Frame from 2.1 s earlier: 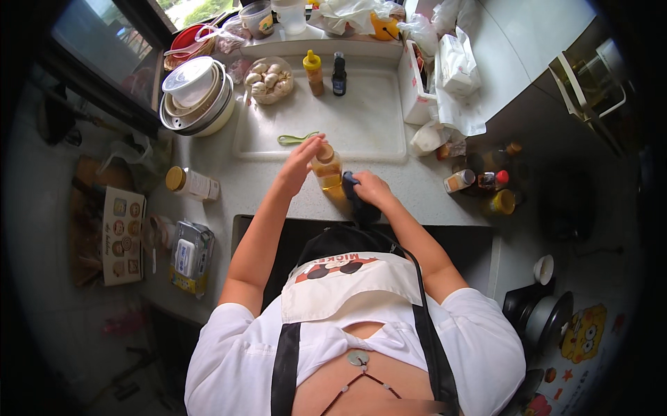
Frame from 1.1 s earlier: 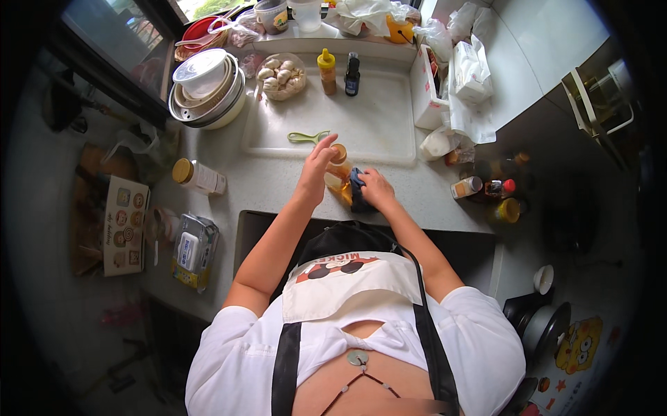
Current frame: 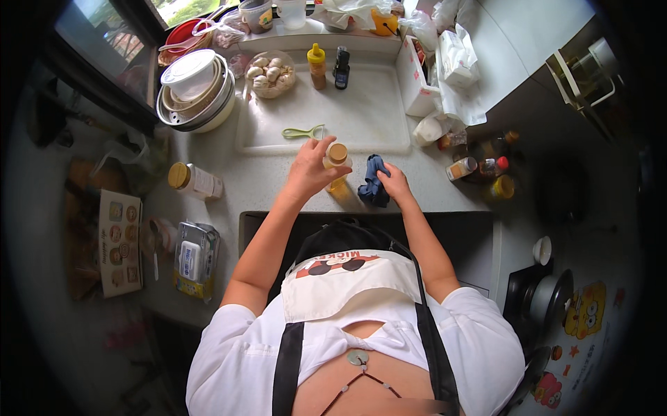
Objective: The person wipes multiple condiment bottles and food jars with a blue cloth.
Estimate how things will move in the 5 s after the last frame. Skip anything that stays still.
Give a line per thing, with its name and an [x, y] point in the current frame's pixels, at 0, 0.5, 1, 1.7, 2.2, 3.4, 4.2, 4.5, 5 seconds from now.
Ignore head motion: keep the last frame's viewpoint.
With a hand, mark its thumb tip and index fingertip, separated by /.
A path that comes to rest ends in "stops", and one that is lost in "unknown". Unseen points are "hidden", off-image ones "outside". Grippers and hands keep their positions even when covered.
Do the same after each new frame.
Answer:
blue cloth: [373, 182] [352, 200] [381, 208] [476, 216] [482, 218] [411, 178] [369, 169] stops
clear oil bottle with tan cap: [337, 172] [346, 174] [391, 172] [465, 177] [495, 188] stops
squeeze bottle with yellow nozzle cap: [317, 67] [317, 67] [317, 67] [317, 67] [317, 67] [317, 67] [317, 67] [319, 67] [324, 87]
left hand: [346, 171]/[336, 138] [353, 183]/[346, 153] [396, 178]/[389, 148] [469, 186]/[465, 162] [492, 197]/[501, 174] [372, 175]/[367, 165] [289, 133]/[285, 127] [277, 135]/[273, 127] [301, 157]/[298, 149]
right hand: [377, 172]/[380, 163] [358, 185]/[357, 177] [390, 187]/[380, 177] [477, 213]/[472, 208] [486, 217]/[481, 208] [417, 179]/[408, 168] [336, 78]/[334, 71] [318, 56]/[324, 47] [330, 73]/[333, 67]

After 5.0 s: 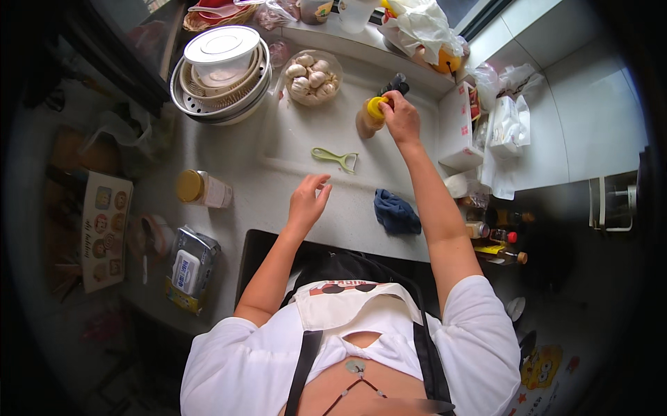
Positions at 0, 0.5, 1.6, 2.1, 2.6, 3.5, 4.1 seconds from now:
blue cloth: [395, 212] [395, 212] [379, 192] [373, 210] [371, 204] [380, 207] [376, 203]
squeeze bottle with yellow nozzle cap: [371, 115] [365, 198] [356, 201] [359, 200] [356, 197] [358, 194] [363, 193]
left hand: [329, 187]/[328, 177] [353, 212]/[348, 187] [354, 208]/[349, 190] [359, 206]/[356, 183] [357, 202]/[352, 182] [361, 188]/[358, 173] [360, 191]/[360, 188]
right hand: [383, 102]/[387, 97] [376, 187]/[378, 179] [397, 182]/[391, 179] [375, 214]/[374, 184] [375, 190]/[369, 179] [383, 197]/[380, 184] [373, 205]/[378, 182]

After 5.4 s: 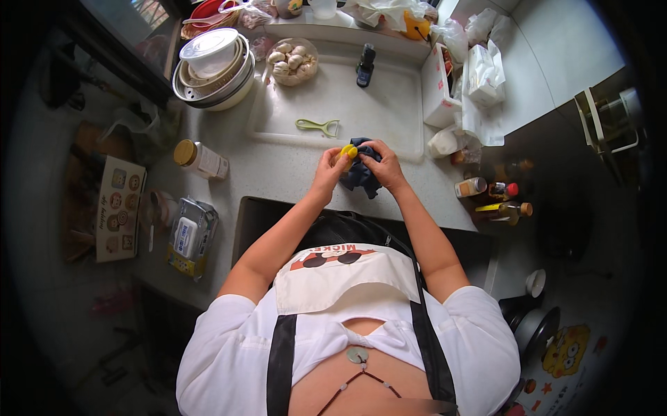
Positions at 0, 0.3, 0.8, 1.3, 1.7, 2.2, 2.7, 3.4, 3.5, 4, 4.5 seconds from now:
blue cloth: [363, 171] [374, 159] [364, 163] [376, 166] [366, 175] [361, 158] [356, 163] [368, 172] [366, 157] [358, 180] [336, 168]
squeeze bottle with yellow nozzle cap: [348, 158] [351, 157] [349, 155] [355, 149] [345, 156] [343, 152] [345, 150] [345, 149] [341, 150] [335, 165] [317, 175]
left hand: [346, 155]/[344, 149] [344, 151]/[343, 146] [344, 143]/[340, 135] [350, 153]/[338, 149] [350, 155]/[343, 145] [344, 152]/[344, 143] [344, 151]/[346, 141] [345, 145]/[341, 133] [342, 147]/[339, 136] [334, 167]/[336, 157] [314, 179]/[317, 165]
right hand: [360, 160]/[360, 148] [372, 158]/[370, 140] [359, 163]/[353, 138] [375, 159]/[373, 141] [368, 176]/[360, 151] [360, 164]/[348, 133] [355, 155]/[355, 140] [368, 169]/[374, 149] [367, 159]/[371, 138] [362, 183]/[352, 166] [342, 171]/[329, 155]

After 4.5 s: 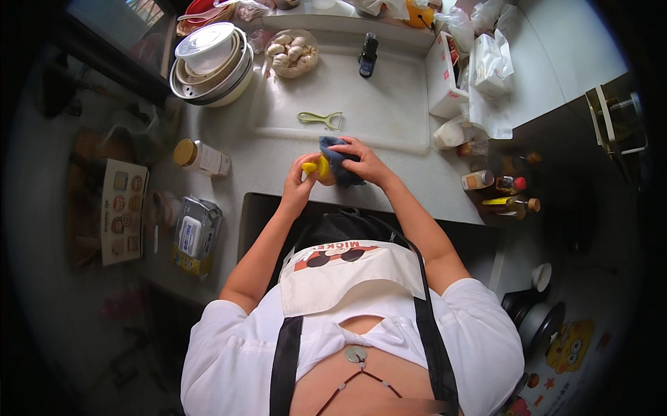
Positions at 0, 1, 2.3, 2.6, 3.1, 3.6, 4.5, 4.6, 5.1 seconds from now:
blue cloth: [340, 161] [356, 171] [343, 164] [330, 172] [353, 174] [407, 203] [477, 233] [476, 231] [464, 213]
squeeze bottle with yellow nozzle cap: [321, 170] [319, 168] [312, 171] [303, 174] [320, 170] [386, 183] [485, 196] stops
left hand: [318, 173]/[320, 159] [303, 159]/[300, 150] [313, 166]/[308, 154] [301, 169]/[302, 159] [311, 171]/[313, 157] [374, 180]/[379, 169] [481, 193]/[489, 182] [479, 191]/[488, 180] [424, 174]/[426, 166]
right hand: [346, 164]/[333, 148] [362, 171]/[351, 158] [346, 161]/[338, 144] [334, 173]/[321, 161] [356, 172]/[350, 156] [419, 198]/[414, 185] [483, 234]/[479, 222] [482, 234]/[478, 221] [472, 221]/[465, 208]

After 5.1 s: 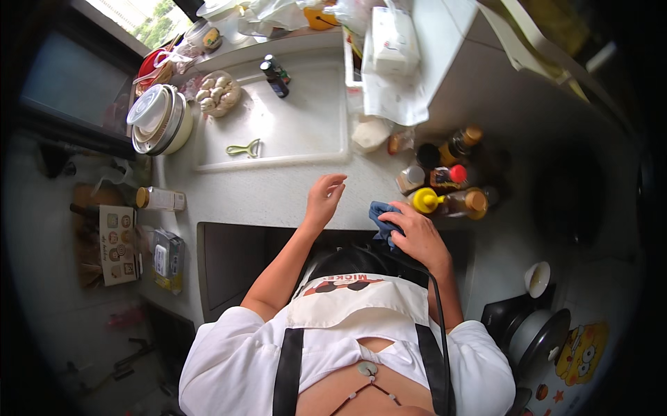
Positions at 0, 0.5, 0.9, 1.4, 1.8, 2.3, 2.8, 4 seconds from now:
blue cloth: [385, 223] [325, 174] [322, 168] [316, 176] [311, 182] [311, 194] [305, 205] [308, 208]
small dark bottle with black cap: [275, 81] [275, 81] [275, 81] [283, 75] [280, 99] [258, 166] [235, 190] [240, 199]
small green bottle with clear cap: [277, 70] [277, 70] [277, 70] [290, 69] [287, 94] [267, 163] [246, 184] [237, 181]
left hand: [343, 184]/[344, 176] [279, 115]/[272, 105] [296, 81]/[267, 65] [299, 74]/[290, 64] [295, 97]/[294, 89] [278, 166]/[278, 154] [251, 183]/[246, 173] [254, 204]/[243, 189]
right hand: [397, 231]/[386, 217] [337, 180]/[330, 164] [331, 173]/[330, 156] unknown

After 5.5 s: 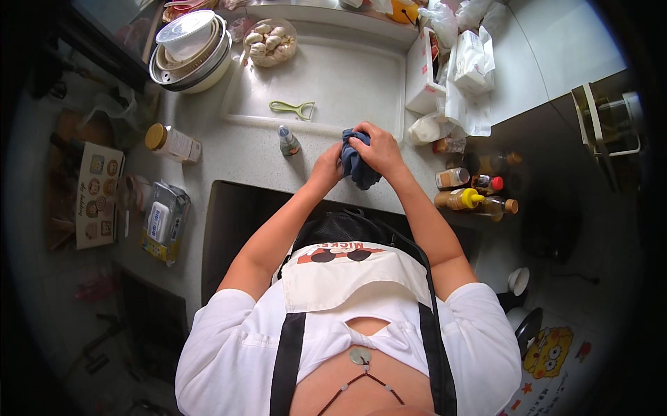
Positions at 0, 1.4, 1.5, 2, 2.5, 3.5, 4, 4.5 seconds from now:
blue cloth: [359, 160] [356, 159] [358, 161] [358, 155] [358, 158] [351, 175] [359, 171] [360, 164]
left hand: [349, 160]/[351, 145] [345, 161]/[348, 144] [345, 161]/[350, 144] [344, 160]/[347, 144] [345, 159]/[348, 145] [353, 148]/[342, 138] [353, 147]/[337, 130] [349, 143]/[339, 130]
right hand: [353, 140]/[356, 133] [356, 142]/[359, 132] [361, 142]/[363, 133] [358, 147]/[354, 135] [359, 140]/[358, 132] [357, 173]/[357, 150] [363, 163]/[356, 143] [367, 162]/[359, 140]

